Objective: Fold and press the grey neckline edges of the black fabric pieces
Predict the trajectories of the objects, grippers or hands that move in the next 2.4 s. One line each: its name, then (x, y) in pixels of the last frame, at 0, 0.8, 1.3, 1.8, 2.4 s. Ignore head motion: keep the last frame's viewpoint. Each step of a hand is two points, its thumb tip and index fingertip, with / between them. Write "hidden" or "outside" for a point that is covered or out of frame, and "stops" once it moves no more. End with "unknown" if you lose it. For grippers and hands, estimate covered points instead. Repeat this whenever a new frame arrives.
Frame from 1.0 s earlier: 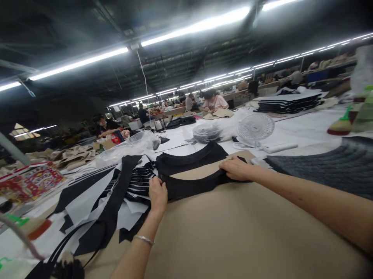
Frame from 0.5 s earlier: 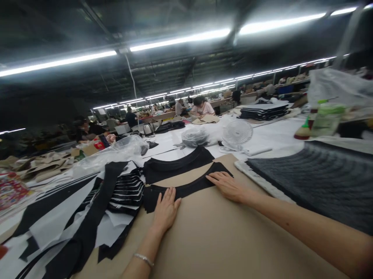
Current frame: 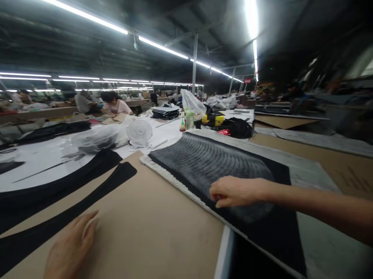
black fabric piece with grey neckline: (184, 180) (205, 190) (347, 180) outside outside
left hand: (108, 217)/(111, 213) (244, 246)/(256, 224) (250, 250)/(262, 237) (260, 245)/(262, 236) unknown
right hand: (217, 204)/(216, 205) (272, 227)/(270, 235) outside outside unknown

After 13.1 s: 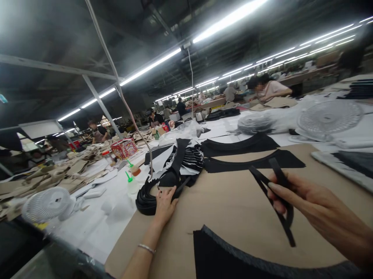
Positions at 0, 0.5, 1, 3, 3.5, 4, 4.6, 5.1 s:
thin black fabric strip: (280, 205) (215, 188) (286, 186) outside outside outside outside outside
thin black fabric strip: (277, 194) (206, 196) (160, 202) (172, 211) stops
left hand: (176, 199)/(175, 188) (196, 179)/(210, 183) (170, 202)/(162, 210) outside outside outside (278, 270)/outside (276, 268)/outside
right hand: (262, 182)/(264, 188) (215, 196)/(213, 201) (272, 176)/(261, 179) unknown

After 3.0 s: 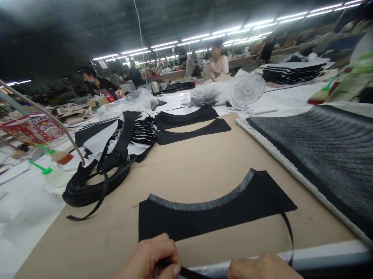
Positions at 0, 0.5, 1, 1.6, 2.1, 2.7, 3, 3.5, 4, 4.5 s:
thin black fabric strip: (201, 276) (221, 272) (219, 222) (214, 208) (214, 207) (214, 207) (214, 205) (214, 205) (220, 204) (226, 203)
left hand: (173, 267)/outside (225, 278)/(229, 264) (209, 220)/(209, 225) (204, 206)/(206, 211) (203, 205)/(206, 211) (202, 202)/(205, 210) (202, 202)/(204, 209) (203, 205)/(204, 207) (209, 206)/(219, 205) (211, 219)/(222, 207)

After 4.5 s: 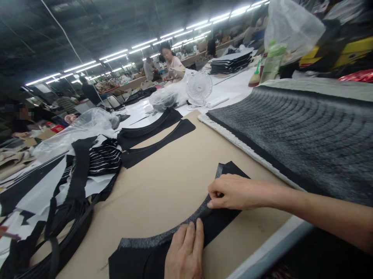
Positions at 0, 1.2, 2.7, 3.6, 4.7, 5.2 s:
thin black fabric strip: (201, 215) (198, 218) (206, 210) (208, 206) (208, 206) (198, 224)
left hand: (191, 242)/(199, 221) (193, 236)/(204, 217) (210, 219)/(216, 199) (209, 214)/(216, 199) (210, 214)/(216, 199) (217, 217)/(216, 198)
right hand: (210, 204)/(220, 204) (214, 197)/(219, 199) (221, 180)/(222, 179) (225, 169)/(226, 171) (227, 168)/(225, 171) (229, 181)/(217, 178)

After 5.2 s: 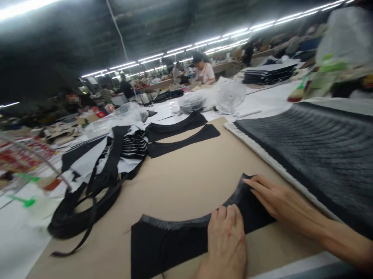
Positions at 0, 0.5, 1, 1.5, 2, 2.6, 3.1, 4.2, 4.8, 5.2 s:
thin black fabric strip: (213, 224) (210, 229) (204, 230) (205, 230) (205, 230) (207, 228) (205, 227) (202, 229) (200, 230) (200, 231)
left hand: (234, 223)/(235, 206) (190, 239)/(197, 222) (170, 236)/(178, 231) (171, 230)/(174, 221) (170, 231)/(173, 222) (159, 227)/(162, 221) (154, 225)/(157, 218) (153, 224)/(149, 219) (140, 246)/(152, 223) (140, 244)/(152, 221)

